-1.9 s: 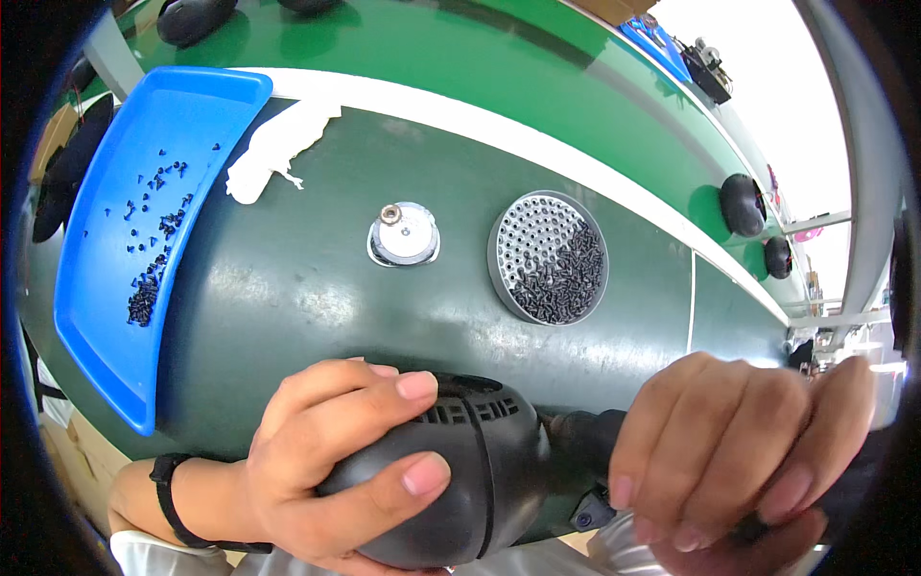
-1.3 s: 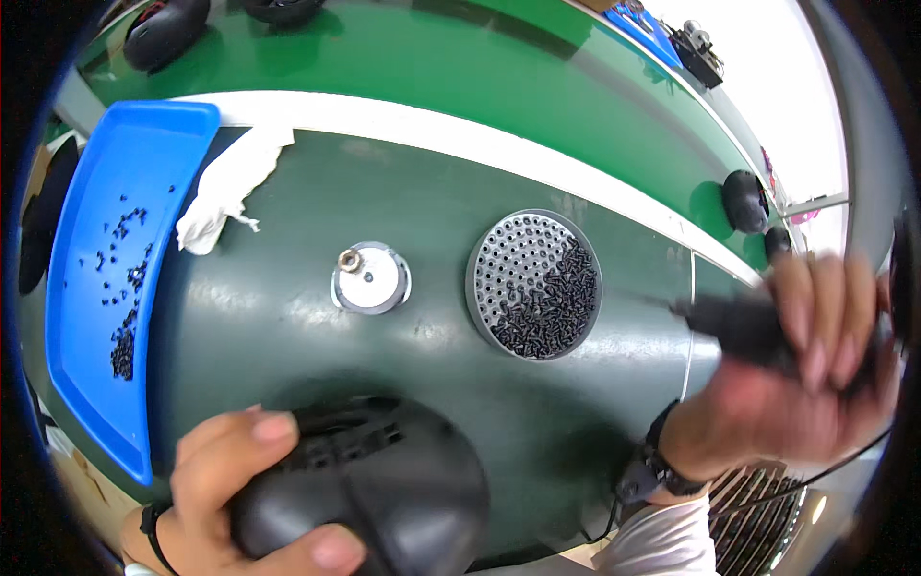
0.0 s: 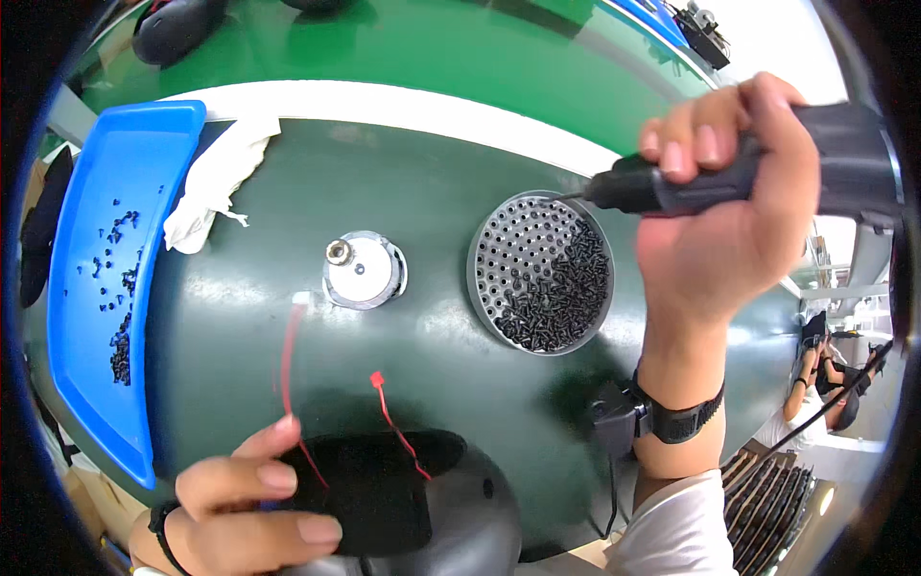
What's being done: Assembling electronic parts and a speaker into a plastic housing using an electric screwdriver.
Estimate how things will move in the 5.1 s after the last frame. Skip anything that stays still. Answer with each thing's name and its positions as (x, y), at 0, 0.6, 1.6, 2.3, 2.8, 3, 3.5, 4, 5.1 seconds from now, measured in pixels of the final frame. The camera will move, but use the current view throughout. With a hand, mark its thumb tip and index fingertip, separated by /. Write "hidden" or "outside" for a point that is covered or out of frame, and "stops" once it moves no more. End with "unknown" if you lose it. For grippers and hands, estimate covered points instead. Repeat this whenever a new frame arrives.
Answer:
electric screwdriver: (755, 170) (765, 503) (737, 476) (729, 514) (761, 483) (771, 536) hidden hidden outside
round black plastic housing: (396, 511) (377, 519) (424, 518) (381, 519) (403, 533) (367, 555) (378, 519) hidden (401, 541)
left hand: outside/(320, 568) outside outside outside outside (464, 569)/(527, 560) (489, 551)/(537, 538) (493, 554)/(513, 557) (513, 567)/(574, 515)

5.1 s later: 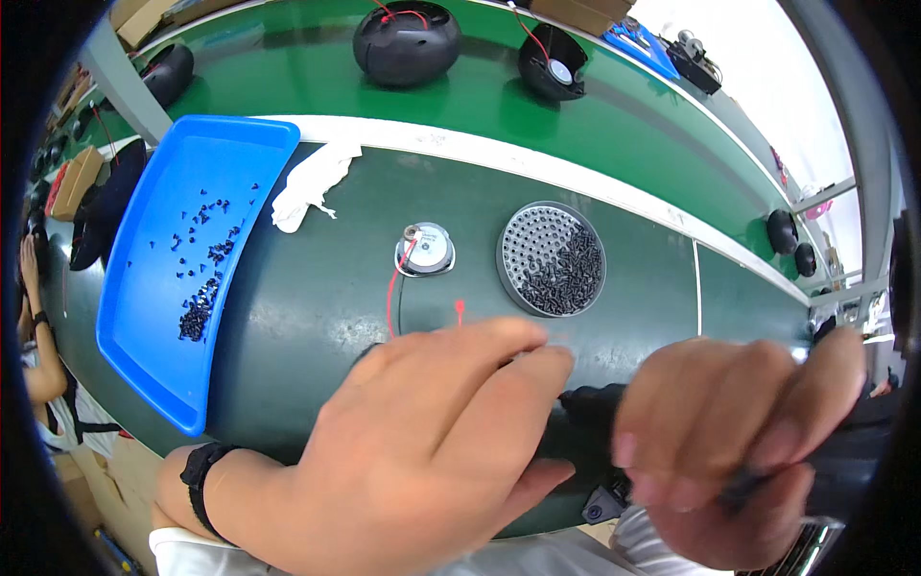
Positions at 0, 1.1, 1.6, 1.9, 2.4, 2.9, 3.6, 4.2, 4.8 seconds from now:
electric screwdriver: (748, 449) (795, 160) (813, 402) (813, 402) (813, 402) (798, 458) (692, 156) (693, 140) (744, 378)
round black plastic housing: (453, 418) (453, 393) (453, 414) (460, 403) (465, 418) (447, 422) (420, 401) (430, 404) (417, 391)
black half shell with speaker: (553, 62) (553, 62) (553, 62) (620, 71) (693, 231) (691, 251) stops
left hand: (539, 474)/(573, 348) (518, 432)/(523, 363) (522, 441)/(527, 381) (510, 438)/(521, 379) (491, 447)/(516, 387) (464, 451)/(453, 390) (430, 513)/(418, 348) (437, 518)/(428, 352) (418, 472)/(405, 322)
right hand: (739, 515)/(733, 468) (815, 215)/(715, 106) (637, 121)/(647, 104) (625, 134)/(633, 122) (698, 293)/(703, 278) (759, 474)/(809, 376) (649, 123)/(647, 110) (634, 114)/(632, 103) (868, 310)/(849, 282)

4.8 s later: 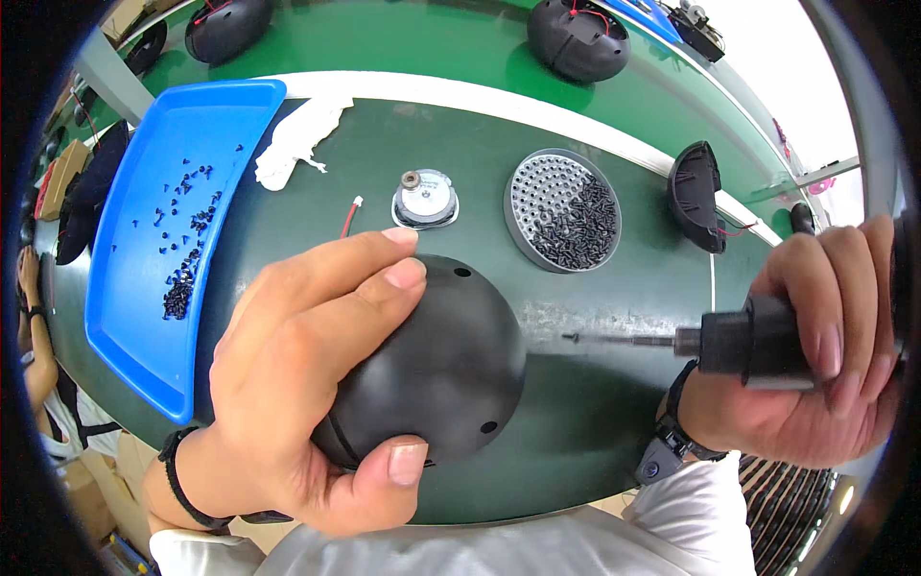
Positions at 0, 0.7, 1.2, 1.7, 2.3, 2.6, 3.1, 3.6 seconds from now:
electric screwdriver: (806, 343) (823, 449) (778, 485) (754, 501) hidden hidden hidden hidden
round black plastic housing: (417, 363) (408, 369) (434, 373) (415, 378) (416, 376) (416, 370) (423, 374) (416, 366)
left hand: (423, 459)/(400, 278) (411, 458)/(390, 284) (472, 470)/(501, 450) (455, 468)/(466, 461) (452, 455)/(462, 452) (435, 443)/(447, 438) (461, 459)/(472, 451) (436, 429)/(451, 388)

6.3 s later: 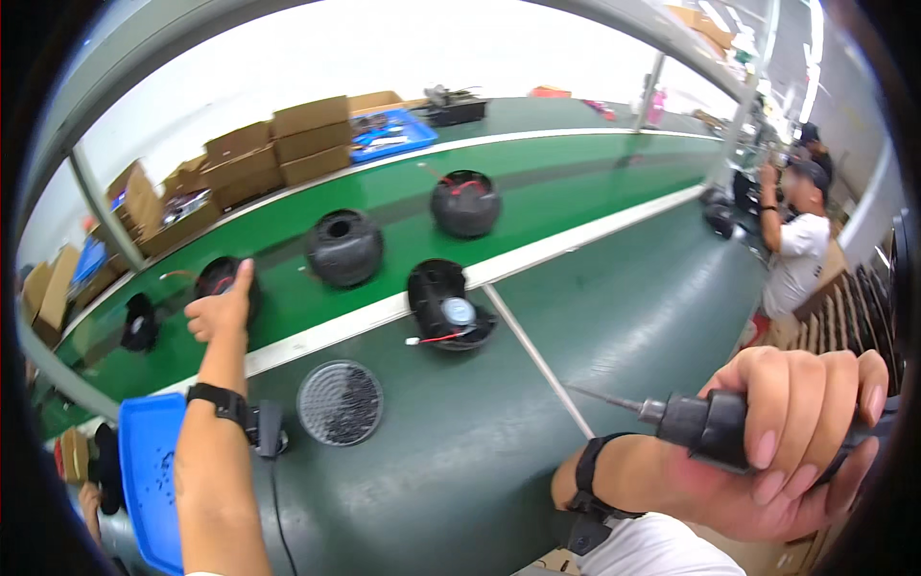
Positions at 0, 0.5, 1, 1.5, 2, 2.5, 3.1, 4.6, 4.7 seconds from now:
electric screwdriver: (763, 432) (787, 491) (676, 427) (342, 354) (319, 306) (319, 302) (297, 408) (299, 363) (324, 302)
round black plastic housing: (227, 289) (238, 285) (247, 451) (285, 542) (294, 547) (293, 543) (264, 532) (223, 512) (234, 509)
left hand: (244, 270)/(186, 317) (269, 263)/(210, 285) (258, 517)/(204, 407) outside/(296, 555) outside/(279, 534) outside/(263, 524) outside/(266, 522) outside/(315, 566) outside/(298, 559)

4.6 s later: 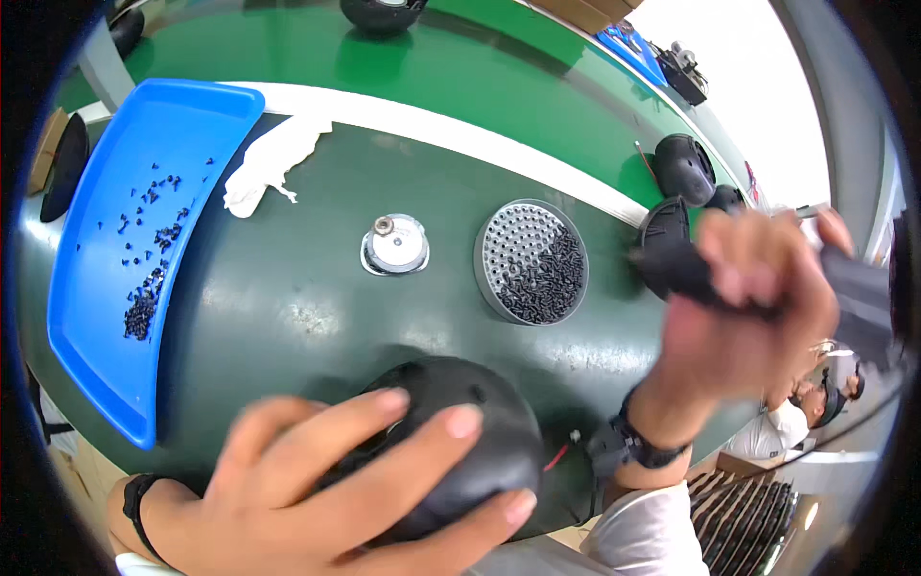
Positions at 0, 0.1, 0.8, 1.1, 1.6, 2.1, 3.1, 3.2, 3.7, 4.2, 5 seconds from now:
electric screwdriver: (770, 288) (728, 210) (699, 190) (701, 192) (699, 191) (741, 452) (695, 501) (754, 472) (712, 216) (701, 204) (711, 443)
round black plastic housing: (432, 449) (430, 447) (429, 456) (430, 454) (430, 457) (426, 460) (450, 461) (422, 456) (408, 463) (422, 460) (423, 460)
left hand: (423, 546)/(469, 512) (427, 560)/(449, 501) (432, 566)/(469, 511) outside/(463, 518) outside/(472, 512) outside/(464, 502) outside/(486, 498) outside/(457, 476) (345, 521)/(325, 456) (416, 571)/(424, 505) (425, 553)/(451, 525)
right hand: (795, 272)/(804, 227) (692, 169)/(712, 147) (648, 153)/(667, 146) (658, 157)/(676, 150) (656, 154)/(674, 136) (817, 474)/(804, 469) outside (747, 552)/(792, 513) (663, 183)/(685, 156) (643, 168)/(665, 155) (770, 492)/(790, 470)

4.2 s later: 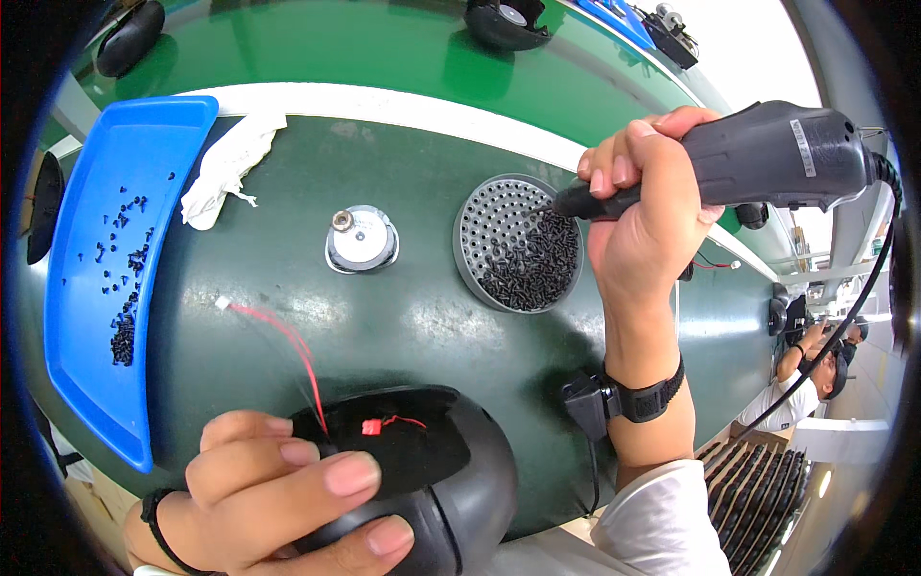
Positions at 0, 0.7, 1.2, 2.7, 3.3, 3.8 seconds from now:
electric screwdriver: (712, 167) (733, 463) (705, 468) (725, 180) (751, 200) (714, 505)
round black plastic housing: (403, 482) (407, 480) (411, 495) (384, 485) (356, 465) (352, 462)
left hand: outside/(401, 542) (422, 569)/(434, 559) outside outside outside/(343, 561) outside/(349, 521)
right hand: (640, 126)/(665, 110) (792, 528)/(814, 491) (749, 518)/(787, 488) (666, 141)/(679, 110) (728, 151)/(727, 95) unknown

